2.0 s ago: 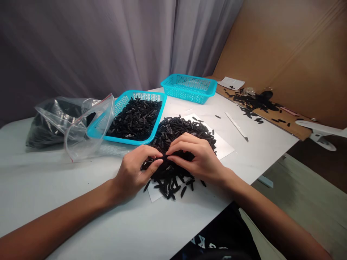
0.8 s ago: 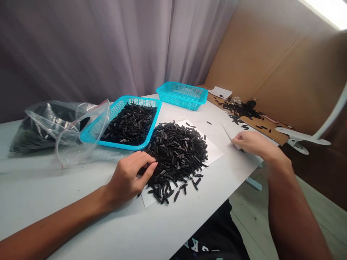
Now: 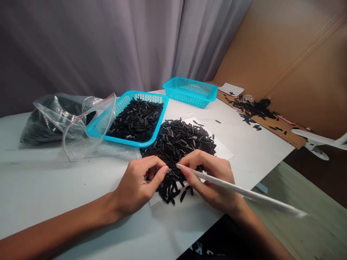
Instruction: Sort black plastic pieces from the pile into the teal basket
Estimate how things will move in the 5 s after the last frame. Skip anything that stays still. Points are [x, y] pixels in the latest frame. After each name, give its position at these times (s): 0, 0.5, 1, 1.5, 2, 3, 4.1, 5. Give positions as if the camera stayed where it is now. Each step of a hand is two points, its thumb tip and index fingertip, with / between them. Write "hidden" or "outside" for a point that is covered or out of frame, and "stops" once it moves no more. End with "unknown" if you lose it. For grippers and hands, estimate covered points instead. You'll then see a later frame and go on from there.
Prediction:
white-handled craft knife: [239, 190] [234, 182] [237, 199] [208, 219] [218, 215] [206, 213] [202, 212] [267, 123]
left hand: [166, 167]/[165, 176] [166, 166]/[165, 175] [166, 169]/[166, 178] [167, 171]/[166, 180] [167, 172]/[167, 182] [167, 174]/[166, 182] [168, 176]/[168, 185] [164, 173]/[168, 169]
right hand: [181, 167]/[189, 176] [179, 170]/[182, 167] [176, 175]/[183, 177] [177, 180]/[177, 191] [182, 178]/[187, 185] [180, 176]/[182, 185] [178, 179]/[178, 187] [240, 146]/[240, 150]

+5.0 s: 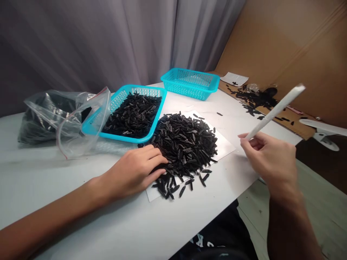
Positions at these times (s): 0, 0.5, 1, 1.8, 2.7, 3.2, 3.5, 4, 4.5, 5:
white-handled craft knife: [274, 113] [227, 132] stops
small black plastic piece: hidden hidden hidden [170, 166] [173, 163] [177, 159] [201, 142] hidden hidden hidden
left hand: [163, 169]/[167, 164] [158, 165]/[163, 161] [158, 163]/[163, 161] [166, 168]/[165, 158] [164, 164]/[162, 159] [162, 162]/[165, 156] [162, 161]/[164, 156] [163, 160]/[165, 157] stops
right hand: [243, 139]/[243, 143] [235, 140]/[237, 143] [190, 154]/[190, 157] [173, 166]/[170, 165] [180, 164]/[181, 161] [186, 161]/[188, 160] [205, 141]/[212, 143] unknown

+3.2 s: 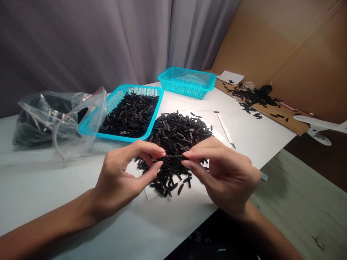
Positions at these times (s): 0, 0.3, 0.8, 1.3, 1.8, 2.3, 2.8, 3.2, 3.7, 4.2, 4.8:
small black plastic piece: [173, 157] [195, 139] hidden hidden hidden [191, 114] hidden hidden hidden hidden hidden
small black plastic piece: hidden hidden hidden hidden hidden hidden hidden [153, 145] [155, 146] [146, 129] hidden
left hand: [159, 161]/[162, 154] [159, 159]/[161, 155] [160, 159]/[162, 156] [161, 160]/[162, 157] [162, 160]/[163, 158] [162, 162]/[163, 160] [156, 153]/[153, 151] [150, 147]/[145, 144] [150, 146]/[150, 144] [137, 131]/[139, 132] [151, 171]/[151, 166]
right hand: [183, 159]/[184, 157] [199, 139]/[204, 139] unknown

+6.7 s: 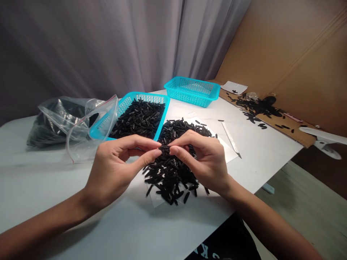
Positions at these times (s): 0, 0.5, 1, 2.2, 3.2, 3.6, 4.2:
left hand: [161, 152]/[162, 148] [161, 152]/[160, 149] [141, 125]/[137, 120] [160, 152]/[162, 153] [159, 153]/[160, 151] [162, 155]/[161, 152] [159, 154]/[161, 152]
right hand: [170, 147]/[169, 151] [169, 149]/[168, 152] [165, 148]/[164, 152] [161, 156]/[163, 156] [168, 153]/[170, 150] [169, 149]/[168, 152] [168, 152]/[169, 153]

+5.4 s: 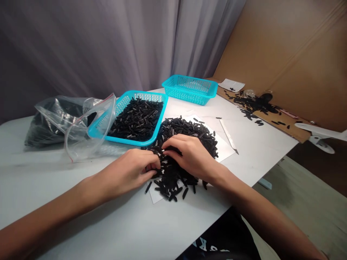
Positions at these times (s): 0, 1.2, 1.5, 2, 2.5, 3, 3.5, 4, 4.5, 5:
small black plastic piece: hidden [162, 148] [163, 147] [164, 149] [163, 148] [172, 135] [162, 144] stops
left hand: [155, 170]/[157, 174] [161, 151]/[159, 148] [159, 149]/[160, 146] [161, 152]/[158, 151] [160, 152]/[157, 150] [160, 151]/[160, 148] [155, 146]/[156, 143] [156, 146]/[159, 145] [157, 146]/[159, 146] [151, 140]/[154, 140]
right hand: [166, 151]/[163, 151] [165, 149]/[163, 148] [166, 148]/[165, 153] [164, 149]/[165, 153] [166, 150]/[162, 145] [177, 137]/[171, 137] [170, 145]/[165, 146] [167, 145]/[164, 148] [166, 145]/[165, 147] [167, 145]/[166, 146]

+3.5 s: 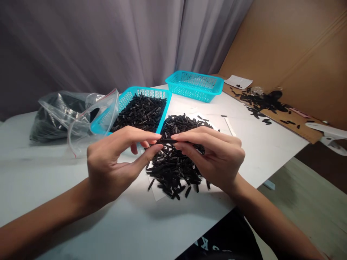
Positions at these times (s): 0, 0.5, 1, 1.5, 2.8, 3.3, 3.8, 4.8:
small black plastic piece: [167, 142] [167, 142] [166, 142] [165, 141] [167, 145] [169, 145] [168, 144] [160, 131]
left hand: [159, 143]/[161, 140] [160, 144]/[164, 143] [161, 143]/[163, 144] [155, 137]/[158, 138] [164, 147]/[162, 146] [165, 149]/[167, 145] [161, 146]/[166, 146] [154, 133]/[156, 132]
right hand: [175, 143]/[169, 144] [172, 143]/[169, 146] [170, 142]/[169, 144] [172, 143]/[170, 144] [169, 148]/[171, 142] [171, 142]/[171, 146] [171, 147]/[170, 143] [172, 139]/[169, 140]

